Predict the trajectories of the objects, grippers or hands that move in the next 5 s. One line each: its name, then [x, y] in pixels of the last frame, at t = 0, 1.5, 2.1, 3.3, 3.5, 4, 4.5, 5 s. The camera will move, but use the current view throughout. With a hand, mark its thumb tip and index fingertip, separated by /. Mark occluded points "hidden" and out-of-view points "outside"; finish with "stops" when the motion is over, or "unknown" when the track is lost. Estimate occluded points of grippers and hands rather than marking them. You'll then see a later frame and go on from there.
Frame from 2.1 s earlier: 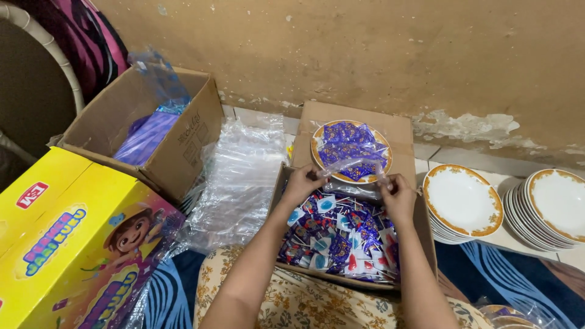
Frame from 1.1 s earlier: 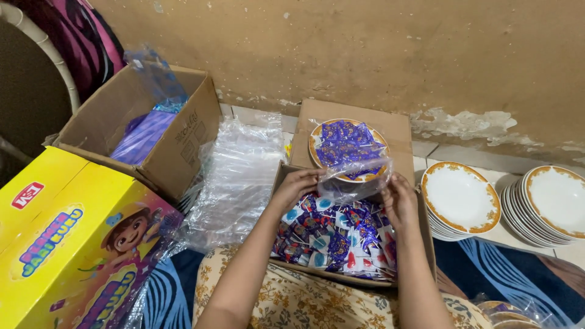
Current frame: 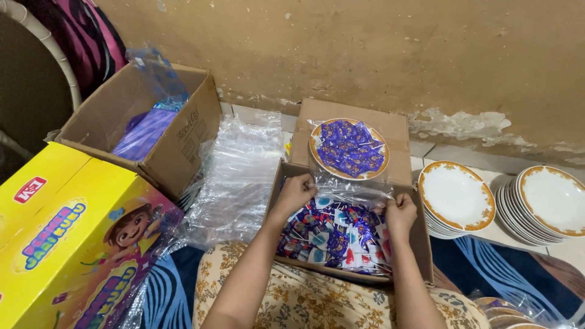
clear plastic bag: [348, 171] [346, 180] stops
left hand: [314, 192]/[313, 191] [304, 208]/[302, 206] [308, 215]/[306, 210] [301, 227]/[304, 225] [305, 214]/[297, 206] [298, 223]/[299, 209] [302, 221]/[299, 216] [314, 153]/[315, 165]
right hand: [390, 204]/[393, 206] [371, 223]/[379, 214] [387, 225]/[392, 223] [376, 239]/[373, 254] [401, 221]/[390, 237] [375, 230]/[387, 245] [382, 233]/[383, 245] [380, 222]/[378, 224]

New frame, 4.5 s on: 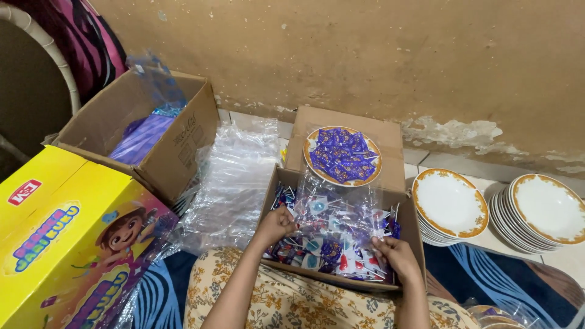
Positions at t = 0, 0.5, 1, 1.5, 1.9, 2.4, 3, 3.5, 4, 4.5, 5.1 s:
gold-rimmed plate of purple candies: [342, 156] [341, 155] [343, 162] [349, 172] [374, 207] [414, 228] [511, 297] outside outside outside outside
clear plastic bag: [340, 188] [341, 186] [342, 188] [348, 196] [365, 213] [405, 239] [521, 304] outside outside outside outside
left hand: [296, 228]/[292, 223] [308, 159]/[309, 172] [317, 180]/[317, 176] [319, 185]/[323, 180] [332, 203]/[337, 192] [352, 277]/[356, 215] [442, 244]/[453, 229] [544, 316]/[540, 301] outside outside/[519, 315] outside
right hand: [375, 240]/[376, 252] [373, 229]/[371, 230] [371, 234]/[369, 240] [370, 237]/[372, 238] [407, 224]/[396, 221] [463, 244]/[452, 241] outside/[543, 319] outside outside outside outside

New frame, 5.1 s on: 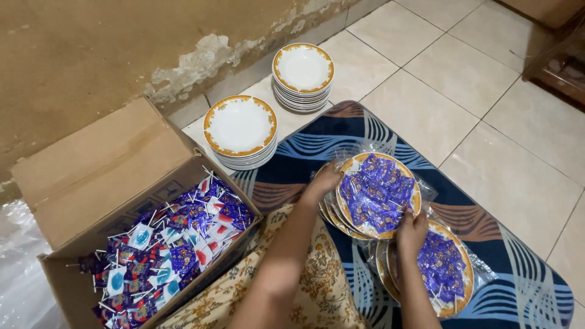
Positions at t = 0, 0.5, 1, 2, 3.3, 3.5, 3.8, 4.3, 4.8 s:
gold-rimmed plate of purple candies: [378, 195] [372, 197] [354, 186] [354, 186] hidden hidden hidden hidden hidden
clear plastic bag: [378, 195] [372, 197] [354, 186] [354, 186] hidden hidden hidden hidden hidden
empty white gold-rimmed plate: [239, 125] [234, 123] [241, 126] [178, 121] [53, 197] stops
clear plastic bag: hidden hidden hidden hidden [20, 312] [19, 309] outside outside [10, 226]
left hand: [340, 176]/[337, 166] [253, 145]/[237, 137] [227, 135]/[213, 133] [163, 157]/[152, 153] [91, 321]/[72, 315] [42, 322]/[54, 319] outside [3, 267]/outside [33, 279]/[3, 284]
right hand: [406, 208]/[420, 209] [372, 171]/[380, 156] [265, 135]/[281, 130] [211, 131]/[226, 117] [134, 216]/[131, 208] [132, 219]/[128, 214] [127, 223]/[123, 222] [81, 249]/[73, 225] [104, 194]/[116, 189]

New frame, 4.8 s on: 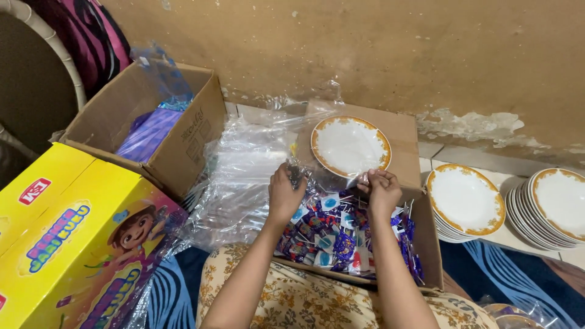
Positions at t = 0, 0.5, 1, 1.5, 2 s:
empty white gold-rimmed plate: [351, 147] [351, 147] [349, 149] [350, 149] [387, 202]
clear plastic bag: [311, 139] [308, 138] [303, 138] [297, 136] [293, 145]
left hand: [304, 180]/[288, 166] [313, 192]/[307, 186] [306, 182]/[304, 184] [303, 179]/[302, 180] [301, 179]/[304, 179]
right hand: [374, 170]/[379, 172] [383, 171]/[377, 170] [377, 177]/[386, 173] [370, 171]/[377, 169] [422, 214]/[425, 205]

